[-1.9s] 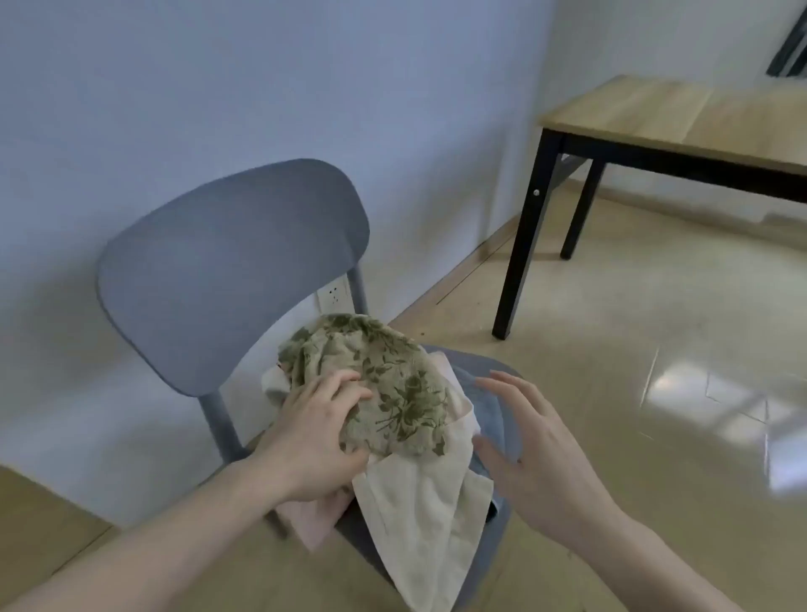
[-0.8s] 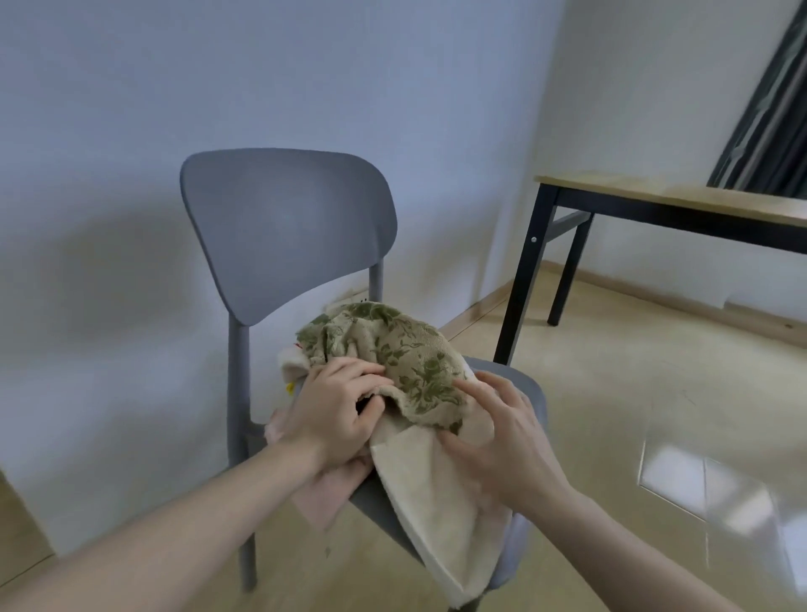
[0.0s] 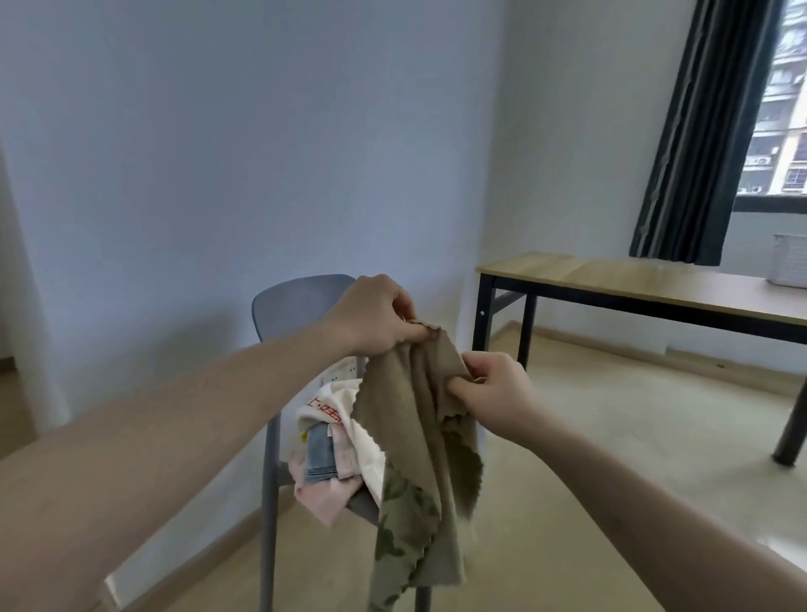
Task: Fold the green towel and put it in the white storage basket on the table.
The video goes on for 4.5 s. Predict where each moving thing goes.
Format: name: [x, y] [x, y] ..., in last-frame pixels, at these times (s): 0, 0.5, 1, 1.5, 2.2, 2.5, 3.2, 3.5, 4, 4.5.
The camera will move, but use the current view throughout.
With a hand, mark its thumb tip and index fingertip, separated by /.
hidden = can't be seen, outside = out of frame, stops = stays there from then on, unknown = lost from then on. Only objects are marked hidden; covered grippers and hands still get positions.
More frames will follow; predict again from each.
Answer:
green floral towel: [416, 448] [407, 428] [426, 453] [415, 437] [408, 459] stops
left hand: [439, 333]/[411, 334] [359, 351]/[360, 362] [362, 357]/[358, 371] [363, 353]/[365, 363] [352, 461]/[364, 458] [351, 483]/[361, 482] [431, 499]/[425, 462] [425, 500]/[422, 466] [406, 490]/[405, 462] [364, 464]/[361, 442]
right hand: [447, 378]/[443, 388] [502, 360]/[486, 378] [511, 351]/[498, 366] [483, 364]/[485, 381] [491, 471]/[483, 475] [492, 493]/[482, 493] [458, 469]/[468, 478] [467, 472]/[475, 478] [462, 481]/[466, 499] [460, 434]/[456, 433]

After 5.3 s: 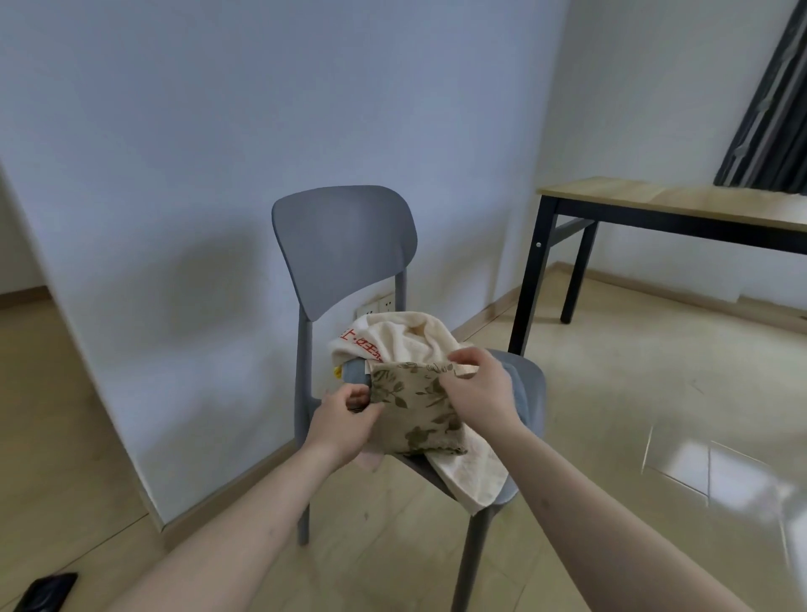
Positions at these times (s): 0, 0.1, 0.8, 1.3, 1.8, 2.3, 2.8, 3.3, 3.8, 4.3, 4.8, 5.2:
green floral towel: [414, 408] [417, 407] [467, 416] [473, 418] [447, 423] [450, 417] [503, 409] [501, 395] [692, 161] outside outside outside
left hand: [382, 399]/[371, 387] [394, 408]/[371, 389] [444, 417]/[421, 413] [453, 419]/[443, 422] [428, 403]/[439, 420] [440, 403]/[431, 400] [487, 413]/[482, 391] [492, 400]/[489, 399] [670, 161]/[671, 163] outside outside outside
right hand: [445, 374]/[449, 355] [453, 386]/[471, 363] [494, 399]/[498, 400] [498, 386]/[508, 375] [471, 416]/[455, 386] [456, 428]/[478, 383] [516, 375]/[510, 379] [511, 366]/[502, 371] [708, 146]/[689, 151] outside outside outside

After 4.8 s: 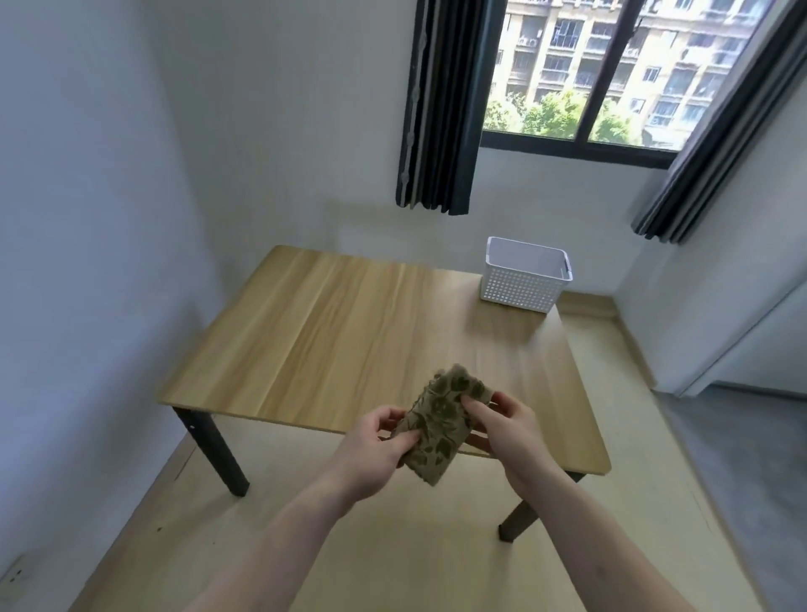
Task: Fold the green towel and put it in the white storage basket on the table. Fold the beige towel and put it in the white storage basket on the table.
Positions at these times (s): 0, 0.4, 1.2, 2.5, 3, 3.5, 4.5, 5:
green floral towel: [441, 421] [572, 358] [641, 278] [577, 235] [552, 259] [554, 262] [655, 239] hidden
left hand: [417, 427]/[417, 418] [543, 360]/[543, 355] [613, 288]/[604, 282] [555, 255]/[547, 251] [541, 283]/[533, 285] [537, 279]/[527, 279] [646, 356]/[626, 344] outside
right hand: [464, 398]/[462, 396] [587, 345]/[583, 345] [641, 271]/[638, 270] [569, 241]/[569, 244] [544, 263]/[539, 267] [548, 266]/[543, 270] [655, 312]/[629, 303] [750, 533]/[699, 519]

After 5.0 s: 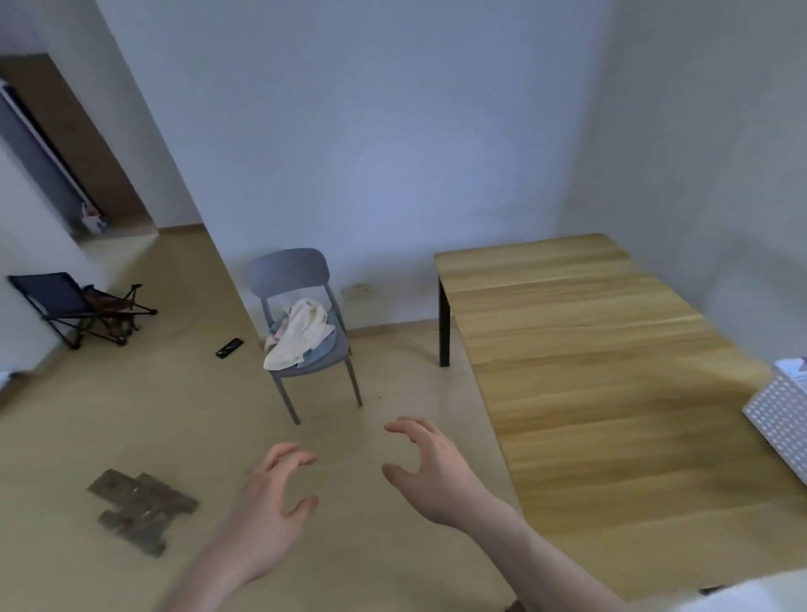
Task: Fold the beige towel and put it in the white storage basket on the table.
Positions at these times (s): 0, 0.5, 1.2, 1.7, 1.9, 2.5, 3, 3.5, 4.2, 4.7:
beige towel with red lettering: [299, 334] [299, 334] [299, 334] [299, 334] [299, 334] [298, 337] [293, 341] [288, 334] [251, 316] [222, 329]
left hand: [316, 495]/[316, 459] [212, 409]/[220, 388] [197, 309]/[207, 301] [230, 302]/[244, 302] [241, 306]/[253, 307] [309, 318]/[318, 313] [305, 323]/[315, 317] [302, 311]/[300, 311] [257, 270]/[255, 272] [241, 319]/[248, 310]
right hand: [386, 461]/[387, 421] [262, 394]/[273, 369] [236, 308]/[246, 295] [246, 306]/[261, 299] [252, 306]/[266, 301] [297, 334]/[307, 333] [305, 342]/[303, 341] [302, 320]/[299, 318] [284, 334]/[282, 335] [242, 303]/[250, 300]

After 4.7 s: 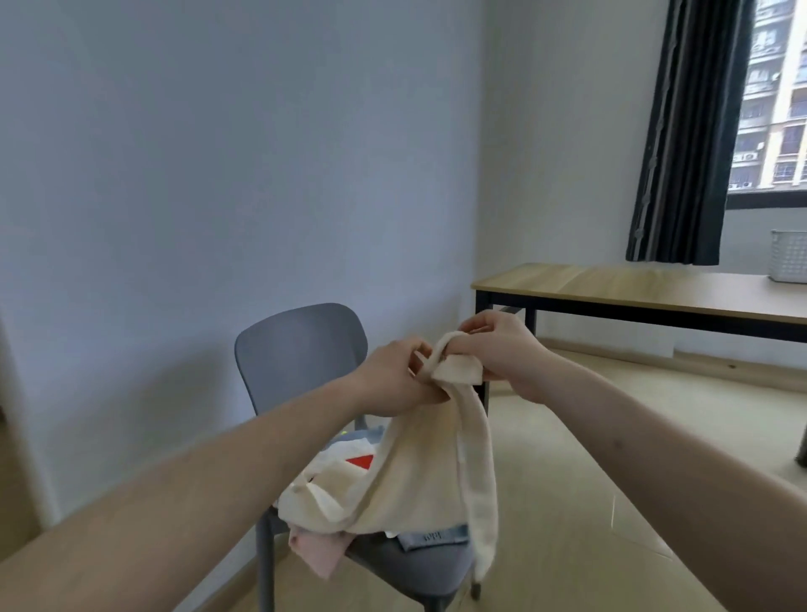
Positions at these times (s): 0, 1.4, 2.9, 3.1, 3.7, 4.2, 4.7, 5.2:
beige towel with red lettering: [416, 461] [396, 404] [420, 466] [410, 545] [434, 518] [435, 523] stops
left hand: [454, 394]/[438, 372] [346, 286]/[336, 300] [316, 388]/[302, 426] [299, 503]/[262, 537] [358, 423]/[352, 452] [412, 424]/[409, 433] [413, 440]/[402, 442] [401, 423]/[389, 432]
right hand: [444, 344]/[454, 331] [516, 343]/[511, 354] [516, 400]/[531, 428] [516, 510]/[541, 535] [525, 462]/[531, 470] [516, 461]/[511, 472] [508, 459]/[510, 471] [508, 471]/[515, 455]

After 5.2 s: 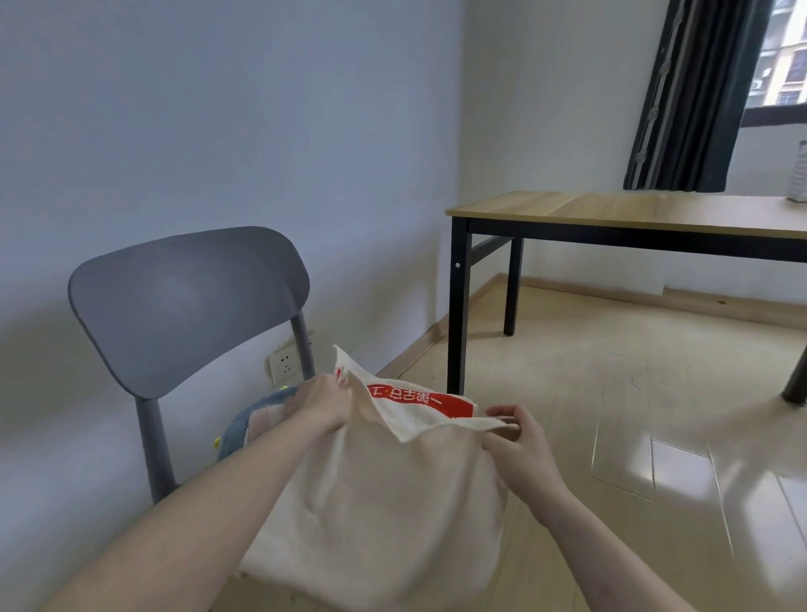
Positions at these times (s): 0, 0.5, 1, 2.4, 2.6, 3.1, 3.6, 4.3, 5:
beige towel with red lettering: [391, 492] [380, 453] [375, 474] [374, 470] [374, 459] [371, 453] [353, 486] [358, 499] [359, 487]
left hand: [344, 376]/[332, 387] [307, 324]/[305, 351] [328, 371]/[327, 378] [331, 353]/[321, 343] [331, 366]/[323, 345] [299, 352]/[296, 367] [255, 468]/[281, 457] [254, 536]/[275, 491] [389, 544]/[384, 480]
right hand: [473, 435]/[483, 415] [480, 354]/[485, 383] [452, 401]/[462, 402] [462, 387]/[466, 397] [466, 400]/[468, 391] [448, 383]/[443, 376] [454, 516]/[443, 515] [436, 576]/[437, 580] [447, 506]/[451, 517]

